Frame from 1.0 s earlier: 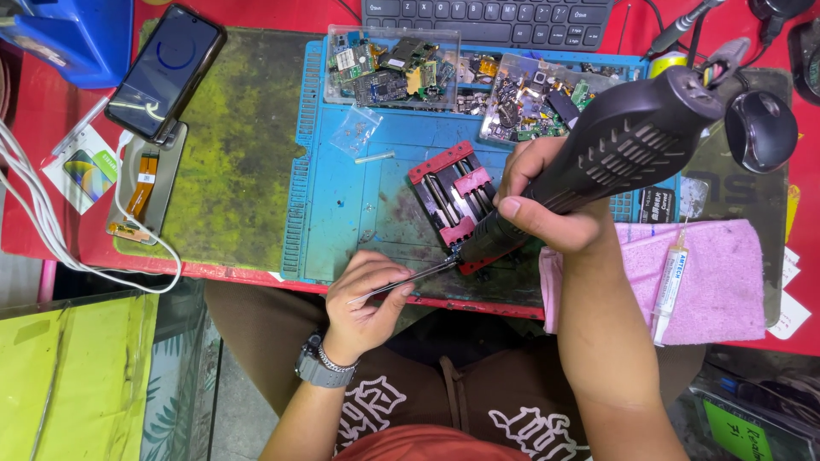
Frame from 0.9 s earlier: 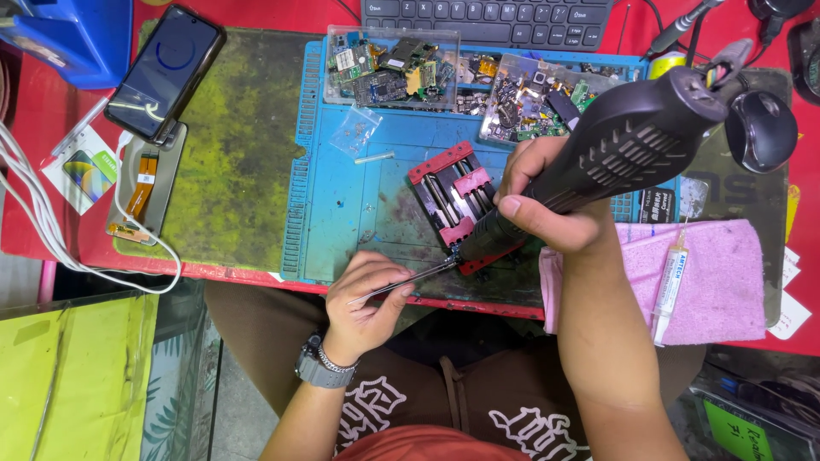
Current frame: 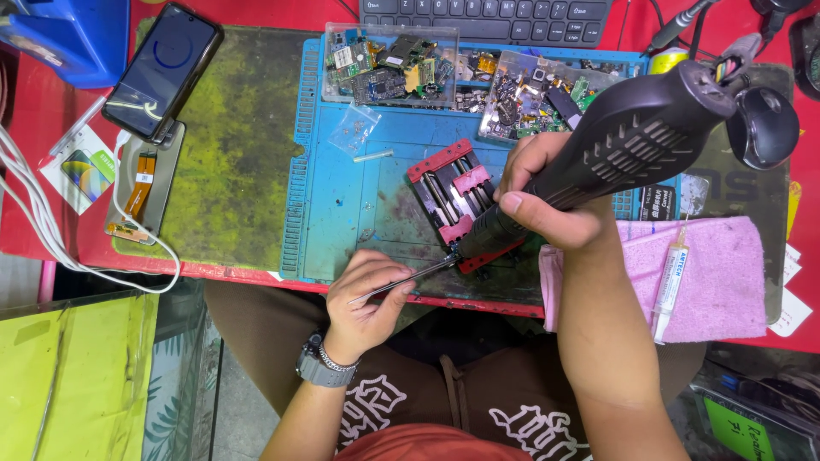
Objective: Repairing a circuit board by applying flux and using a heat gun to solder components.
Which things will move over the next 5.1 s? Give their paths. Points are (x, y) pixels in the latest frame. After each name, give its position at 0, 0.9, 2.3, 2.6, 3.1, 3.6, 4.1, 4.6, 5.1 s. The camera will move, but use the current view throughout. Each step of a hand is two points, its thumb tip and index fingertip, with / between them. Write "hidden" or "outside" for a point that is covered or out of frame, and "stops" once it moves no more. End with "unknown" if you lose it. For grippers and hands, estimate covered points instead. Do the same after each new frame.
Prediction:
metal tweezers: (405, 279) (325, 242) (399, 275) stops
left hand: (412, 279)/(410, 275) (333, 241)/(328, 239) (409, 273)/(405, 269) stops

